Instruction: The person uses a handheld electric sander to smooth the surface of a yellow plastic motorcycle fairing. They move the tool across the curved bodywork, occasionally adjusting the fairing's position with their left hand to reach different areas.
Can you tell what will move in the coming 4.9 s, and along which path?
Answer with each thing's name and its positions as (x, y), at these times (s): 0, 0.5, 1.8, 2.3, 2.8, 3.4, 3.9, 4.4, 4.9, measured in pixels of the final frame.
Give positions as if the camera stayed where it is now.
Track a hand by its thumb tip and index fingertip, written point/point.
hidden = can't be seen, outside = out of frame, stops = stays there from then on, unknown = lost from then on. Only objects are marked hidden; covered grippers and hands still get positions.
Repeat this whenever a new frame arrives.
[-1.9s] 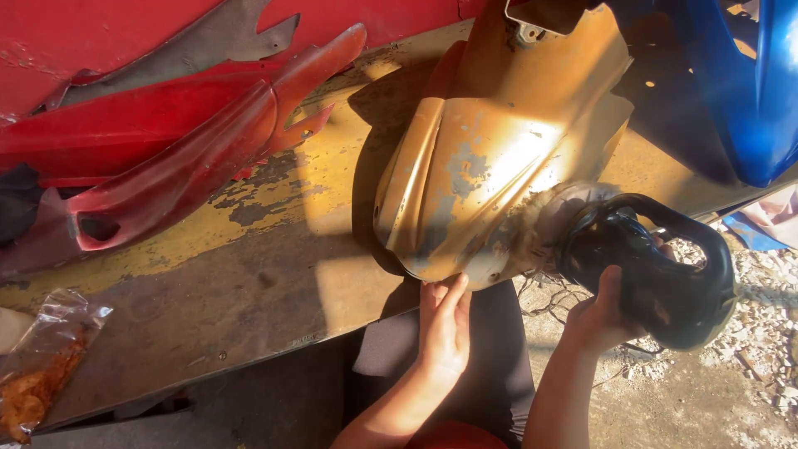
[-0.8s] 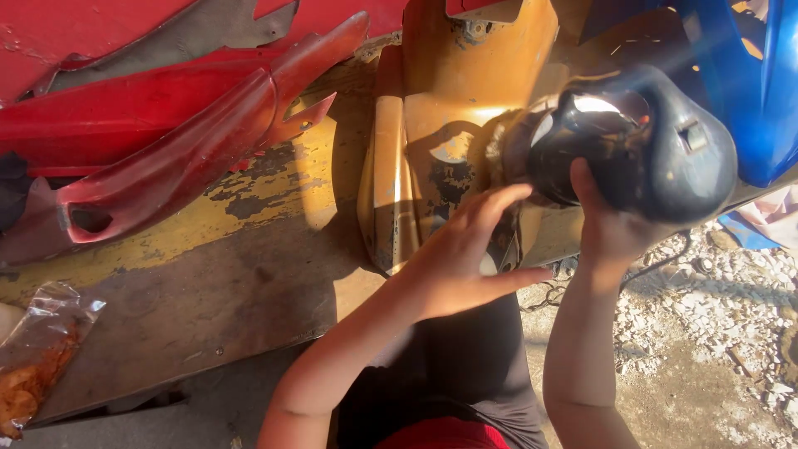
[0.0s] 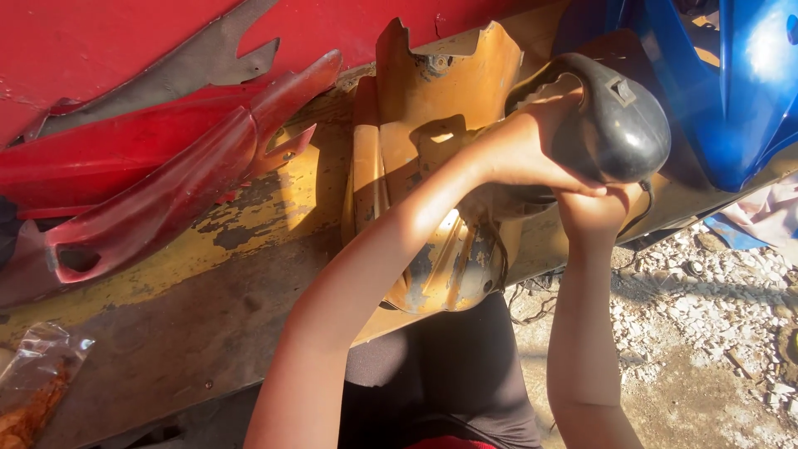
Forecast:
black electric sander: (598, 125) (588, 130) (530, 166) (517, 160) (502, 131) (480, 129) (429, 138) (392, 144) (320, 134)
left hand: (594, 194)/(606, 103) (591, 193)/(596, 105) (531, 234)/(523, 147) (506, 227)/(509, 155) (490, 197)/(502, 118) (474, 192)/(487, 110) (434, 193)/(441, 125) (413, 185)/(399, 105) (362, 183)/(343, 118)
right hand: (553, 148)/(583, 122) (540, 157)/(570, 126) (486, 199)/(496, 163) (556, 176)/(506, 164) (454, 151)/(469, 114) (430, 130)/(446, 88) (374, 155)/(393, 105) (358, 171)/(395, 108) (308, 174)/(314, 108)

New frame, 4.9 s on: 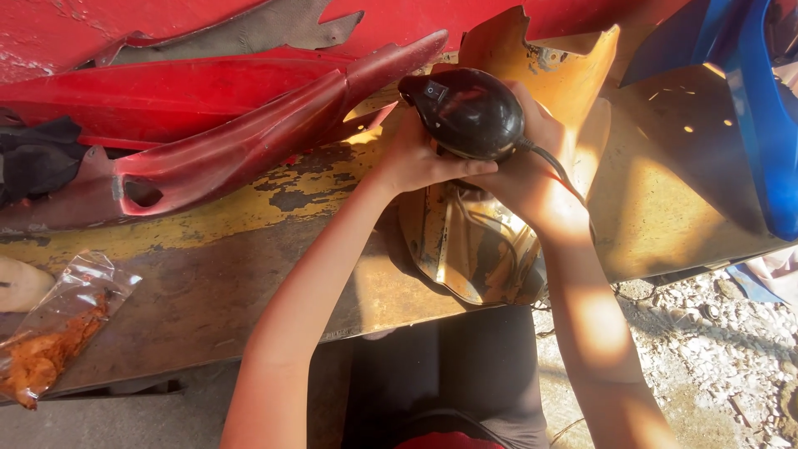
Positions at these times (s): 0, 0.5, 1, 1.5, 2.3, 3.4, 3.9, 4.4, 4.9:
black electric sander: (466, 115) (447, 129) (432, 164) (428, 196) (491, 259) (577, 300) (586, 312) (601, 298) (630, 292)
left hand: (488, 171)/(482, 104) (472, 180)/(462, 119) (464, 219)/(447, 154) (469, 239)/(450, 159) (505, 266)/(506, 240) (604, 338)/(636, 291) (617, 362)/(650, 308) (628, 356)/(659, 292) (670, 346)/(707, 311)
right hand: (448, 151)/(480, 88) (430, 172)/(453, 105) (429, 196)/(447, 131) (420, 223)/(431, 171) (483, 267)/(496, 229) (580, 294)/(590, 284) (643, 281)/(647, 290) (615, 273)/(618, 276) (683, 299)/(676, 287)

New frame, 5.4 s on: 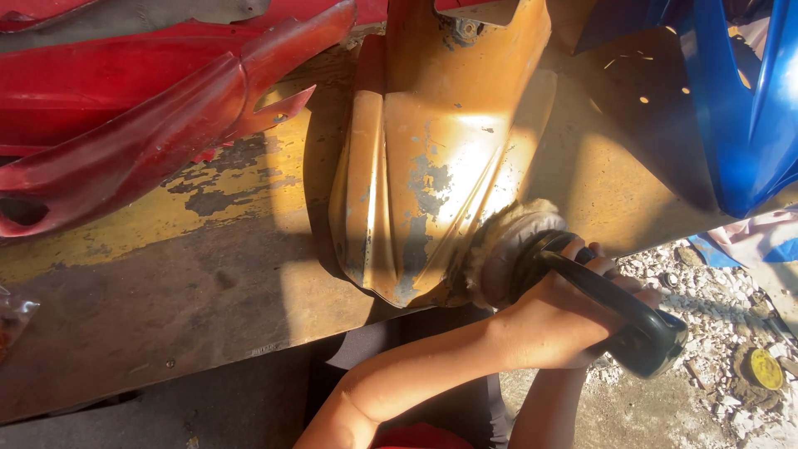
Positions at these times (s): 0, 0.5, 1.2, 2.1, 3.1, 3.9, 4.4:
black electric sander: (576, 289) (587, 280) (589, 285) (502, 268) (389, 201) (337, 213) (292, 211)
left hand: (612, 339)/(657, 302) (644, 315)/(678, 298) (627, 326)/(659, 307) (524, 321)/(535, 257) (400, 261)/(399, 197) (365, 274)/(361, 198) (336, 272)/(327, 203)
right hand: (622, 286)/(617, 276) (628, 302)/(623, 294) (648, 253)/(641, 241) (514, 275)/(509, 261) (360, 234)/(379, 175) (287, 248)/(303, 192) (246, 244)/(251, 191)

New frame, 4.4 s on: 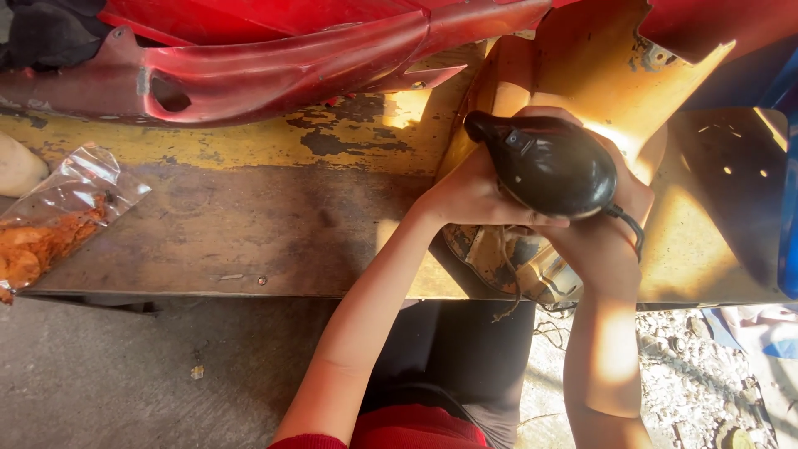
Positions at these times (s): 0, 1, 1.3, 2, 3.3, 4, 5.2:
black electric sander: (551, 165) (467, 203) (440, 198) (519, 248) (642, 291) (663, 317) (705, 354)
yellow motorcycle fairing: (586, 100) (586, 100) (586, 100) (586, 100) (586, 100) (586, 100) (639, 185)
left hand: (547, 231)/(562, 168) (493, 253)/(468, 162) (473, 243)/(437, 161) (534, 282)/(542, 208) (647, 350)/(712, 275) (660, 370)/(720, 305) (569, 303)/(570, 290)
right hand: (508, 181)/(553, 134) (458, 228)/(480, 159) (437, 221)/(451, 159) (513, 256)/(540, 209) (635, 268)/(635, 270) (656, 299)/(709, 291) (673, 357)/(752, 360)

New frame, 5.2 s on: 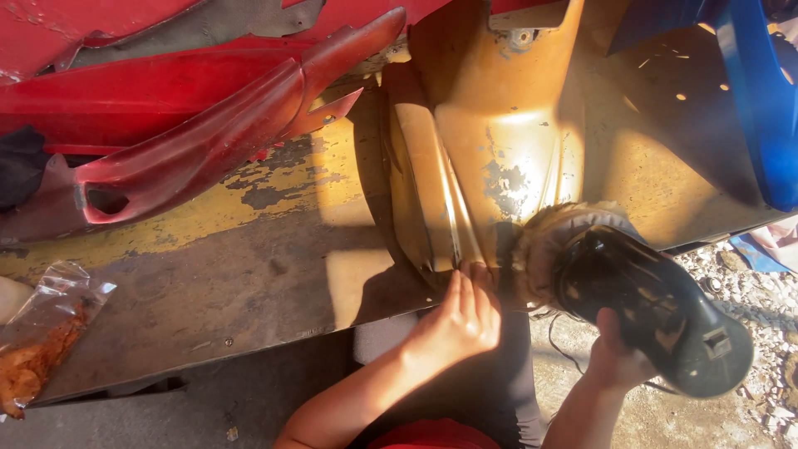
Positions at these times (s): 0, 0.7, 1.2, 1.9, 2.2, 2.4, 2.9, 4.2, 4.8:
black electric sander: (633, 299) (649, 259) (673, 165) (681, 190) (652, 159) (658, 184) (631, 164) (562, 118) (494, 88)
yellow motorcycle fairing: (486, 156) (465, 127) stops
left hand: (480, 287)/(474, 274) (633, 368)/(644, 270) (694, 225)/(726, 137) (671, 244)/(702, 178) (643, 226)/(679, 141) (642, 242)/(682, 168) (620, 229)/(652, 158) (551, 186)/(579, 97) (499, 155)/(515, 74)
right hand: (602, 311)/(681, 292) (682, 294)/(675, 267) (643, 185)/(693, 168) (635, 199)/(698, 173) (601, 181)/(668, 148) (611, 195)/(675, 161) (574, 181)/(656, 135) (500, 142)/(551, 84) (450, 104)/(490, 48)

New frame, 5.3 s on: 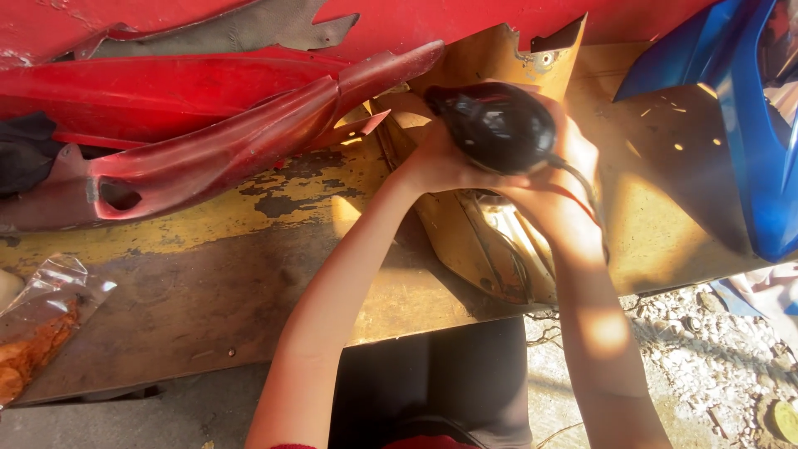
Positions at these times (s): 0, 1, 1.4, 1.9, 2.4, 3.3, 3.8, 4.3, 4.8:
black electric sander: (495, 127) (589, 266) (630, 310) (643, 329) (693, 375) (773, 394) (719, 363) (794, 253) outside
yellow motorcycle fairing: (486, 200) (486, 200) (486, 200) (486, 200) (556, 183) (578, 191) (525, 162) stops
left hand: (518, 194)/(523, 119) (592, 310)/(634, 227) (627, 356)/(688, 289) (593, 361)/(646, 294) (532, 108)/(538, 32) (586, 132)/(576, 87) (693, 386)/(701, 301) (794, 306)/outside (780, 258)/outside
right hand: (488, 161)/(520, 104) (562, 284)/(606, 235) (601, 307)/(622, 281) (610, 338)/(681, 314) (659, 379)/(723, 358) (753, 417)/outside (688, 359)/(753, 363) outside (756, 214)/outside

